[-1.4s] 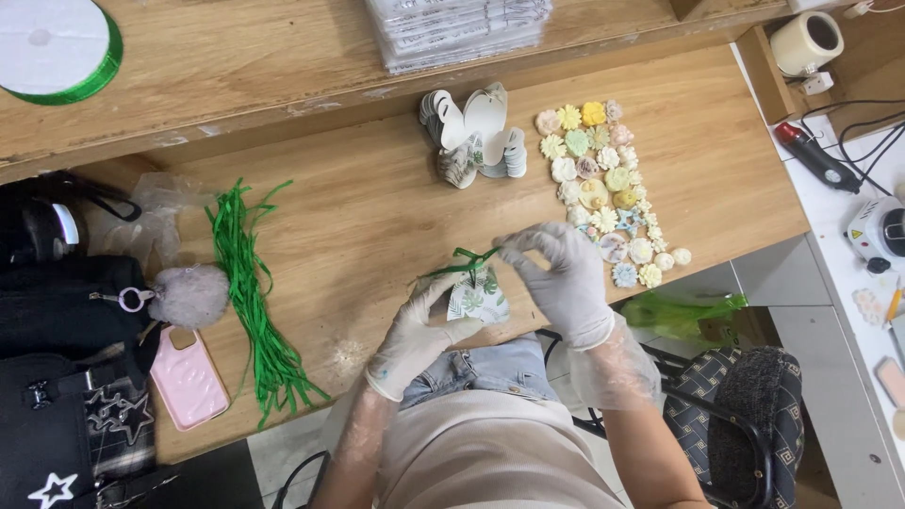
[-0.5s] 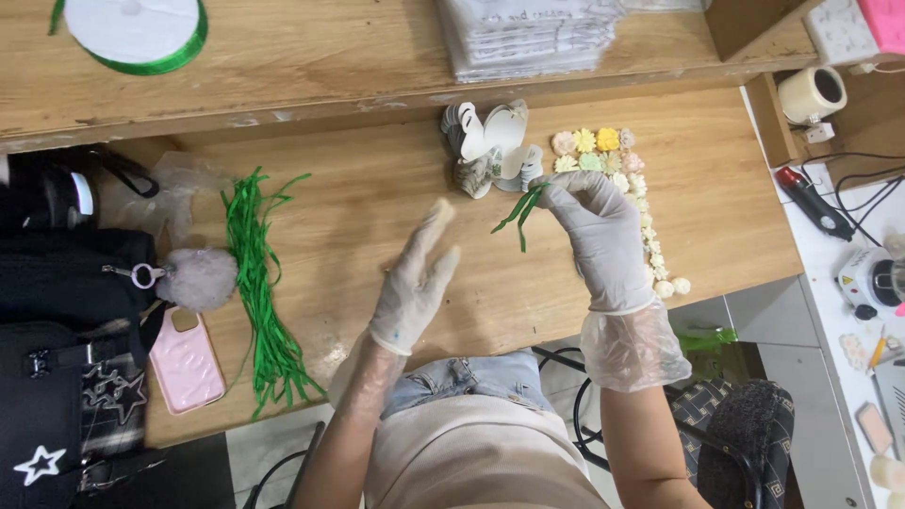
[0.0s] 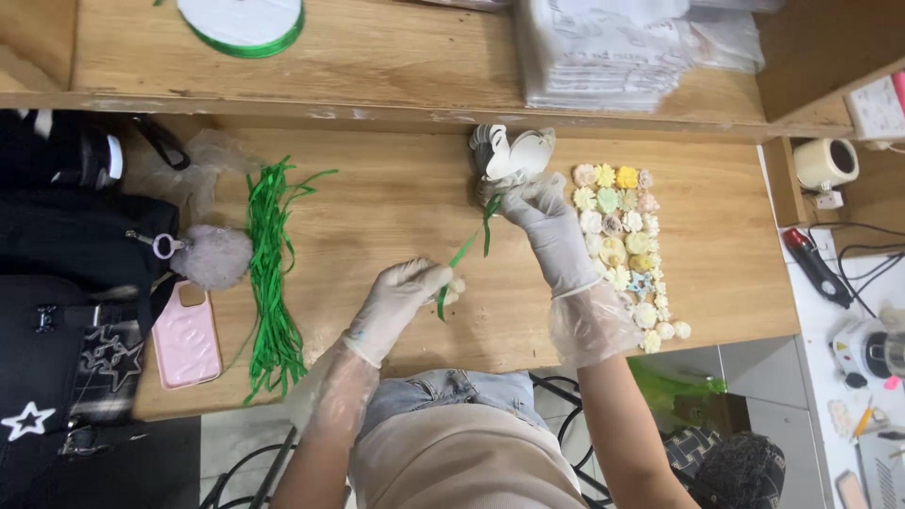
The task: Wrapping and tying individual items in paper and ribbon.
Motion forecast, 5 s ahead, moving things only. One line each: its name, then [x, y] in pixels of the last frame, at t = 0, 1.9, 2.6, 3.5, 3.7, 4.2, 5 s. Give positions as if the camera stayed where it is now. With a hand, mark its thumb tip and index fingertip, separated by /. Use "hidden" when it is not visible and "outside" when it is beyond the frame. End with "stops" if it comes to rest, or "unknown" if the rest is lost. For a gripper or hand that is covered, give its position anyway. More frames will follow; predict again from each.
leaf-print paper gift box: hidden [404, 283] [458, 276] [525, 284] [530, 281] [539, 284] [532, 281]
green ribbon strand: [471, 240] [243, 351] hidden hidden hidden hidden hidden
left hand: [444, 272]/[452, 281] [253, 343]/[211, 350] [440, 312]/[427, 299] [497, 294]/[494, 281] [500, 289]/[492, 276] [516, 294]/[507, 278] [535, 349]/[535, 341]
right hand: [508, 203]/[506, 201] [376, 169]/[383, 158] [462, 284]/[467, 276] [513, 286]/[518, 266] [518, 283]/[515, 267] [528, 291]/[532, 297] [522, 279]/[526, 272]

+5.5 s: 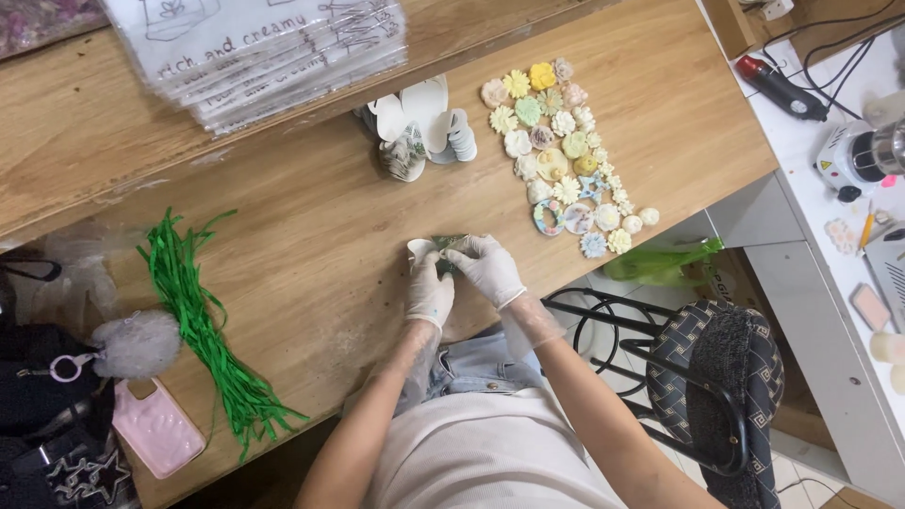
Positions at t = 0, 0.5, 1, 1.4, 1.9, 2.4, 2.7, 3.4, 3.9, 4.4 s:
leaf-print paper gift box: [438, 254] [437, 259] [432, 260] [455, 263] [475, 247] stops
small clear printed plastic packet: hidden hidden hidden [455, 265] [452, 272] [445, 257] [446, 266] [447, 238] [451, 243] [468, 259]
left hand: [449, 271]/[443, 253] [440, 278]/[440, 253] [437, 271]/[429, 261] [450, 289]/[449, 232] [449, 256]/[465, 256] [423, 231]/[457, 225] [438, 249]/[449, 232] [463, 242]/[428, 189] [410, 247]/[433, 221] [444, 246]/[453, 202]
right hand: [449, 257]/[454, 251] [452, 254]/[446, 244] [446, 267]/[456, 263] [492, 256]/[489, 249] [505, 248]/[514, 229] [461, 285]/[459, 247] [477, 279]/[480, 274] [472, 271]/[482, 233] [492, 259]/[489, 239] [514, 274]/[531, 254]

